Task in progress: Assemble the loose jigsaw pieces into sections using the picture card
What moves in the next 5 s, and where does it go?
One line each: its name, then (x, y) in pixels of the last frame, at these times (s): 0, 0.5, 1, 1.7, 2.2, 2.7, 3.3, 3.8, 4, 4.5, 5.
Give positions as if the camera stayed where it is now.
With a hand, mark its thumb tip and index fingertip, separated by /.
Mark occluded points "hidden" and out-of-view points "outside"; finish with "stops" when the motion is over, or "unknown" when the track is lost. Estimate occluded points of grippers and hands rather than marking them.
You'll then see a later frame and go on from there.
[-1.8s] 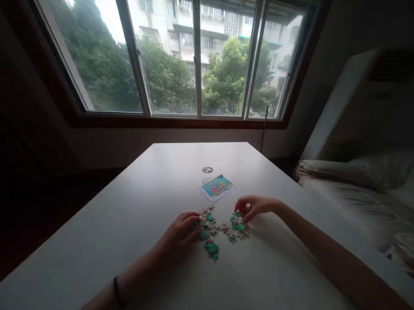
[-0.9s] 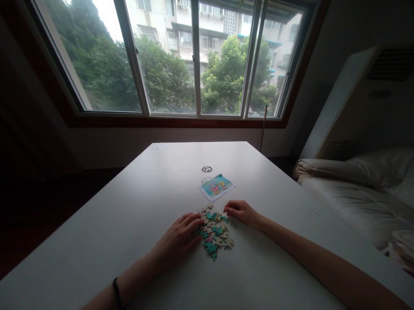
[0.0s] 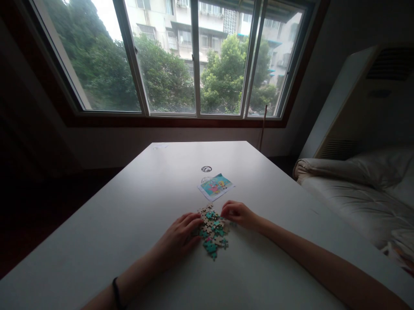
pile of jigsaw pieces: (212, 230) (210, 229) (199, 228) (199, 226) (200, 226) (200, 226) (200, 227) (200, 226) (202, 225) (207, 224) (205, 224)
left hand: (199, 236)/(206, 224) (200, 236)/(206, 223) (184, 210)/(187, 202) (182, 212)/(183, 204) (179, 245)/(186, 225) (179, 239)/(184, 230) (183, 217)/(179, 226) (183, 215)/(179, 223) (189, 221)/(189, 212) (193, 229)/(198, 221) (190, 218)/(191, 215)
right hand: (223, 217)/(222, 218) (221, 218)/(218, 216) (219, 251)/(207, 243) (217, 246)/(209, 234) (219, 229)/(214, 231) (219, 229)/(215, 231) (219, 229)/(215, 232) (219, 228)/(215, 231) (222, 226)/(216, 229) (216, 235)/(210, 214) (219, 222)/(221, 225)

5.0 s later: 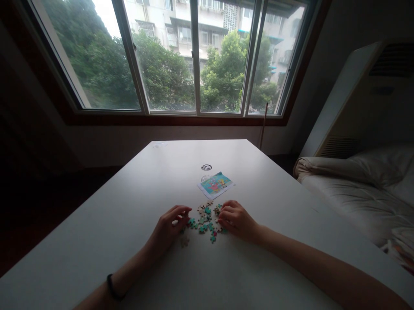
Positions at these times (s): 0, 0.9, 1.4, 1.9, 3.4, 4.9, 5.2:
pile of jigsaw pieces: (205, 222) (206, 226) (211, 229) (209, 232) (188, 226) (155, 231) (155, 231)
left hand: (189, 217)/(191, 214) (193, 234)/(204, 222) (198, 237)/(210, 230) (197, 232)/(208, 220) (232, 214)/(236, 206) (240, 299)/(254, 281) (232, 289)/(237, 249)
right hand: (219, 221)/(221, 223) (215, 234)/(208, 214) (214, 228)/(209, 205) (217, 247)/(205, 220) (236, 193)/(234, 195) (221, 223)/(213, 221) (222, 212)/(217, 203)

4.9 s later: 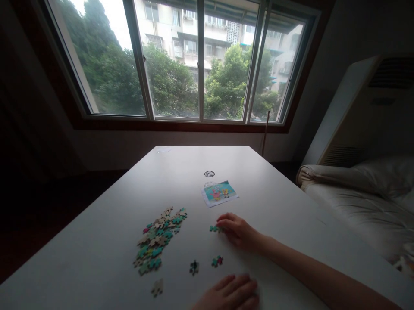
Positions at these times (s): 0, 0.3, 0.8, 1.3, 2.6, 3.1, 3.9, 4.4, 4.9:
pile of jigsaw pieces: (158, 239) (158, 239) (161, 237) (146, 228) (133, 235) stops
left hand: outside/(260, 298) (237, 306)/(242, 261) (211, 242)/(210, 220) (190, 219)/(188, 206) (182, 211)/(185, 202) (182, 212)/(182, 202) (179, 209)/(184, 201) (179, 209)/(182, 201) (179, 210)/(180, 200)
right hand: (225, 232)/(217, 230) (227, 221)/(221, 211) (226, 217)/(223, 212) (226, 218)/(223, 212) (225, 219)/(222, 214) (224, 219)/(222, 215) unknown

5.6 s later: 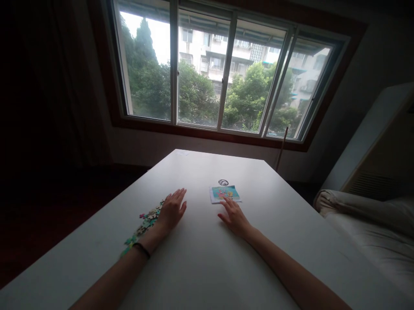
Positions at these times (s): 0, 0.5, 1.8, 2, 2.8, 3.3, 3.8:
pile of jigsaw pieces: (146, 226) (147, 232) (152, 222) (156, 215) stops
left hand: (184, 201)/(186, 190) (173, 201)/(177, 201) (162, 206)/(163, 210) (159, 198)/(160, 202) (212, 244)/(214, 222) stops
right hand: (221, 214)/(220, 203) (220, 216)/(220, 208) (219, 218)/(218, 210) (220, 218)/(218, 209) (239, 235)/(236, 211) (240, 241)/(236, 221) (243, 248)/(237, 220)

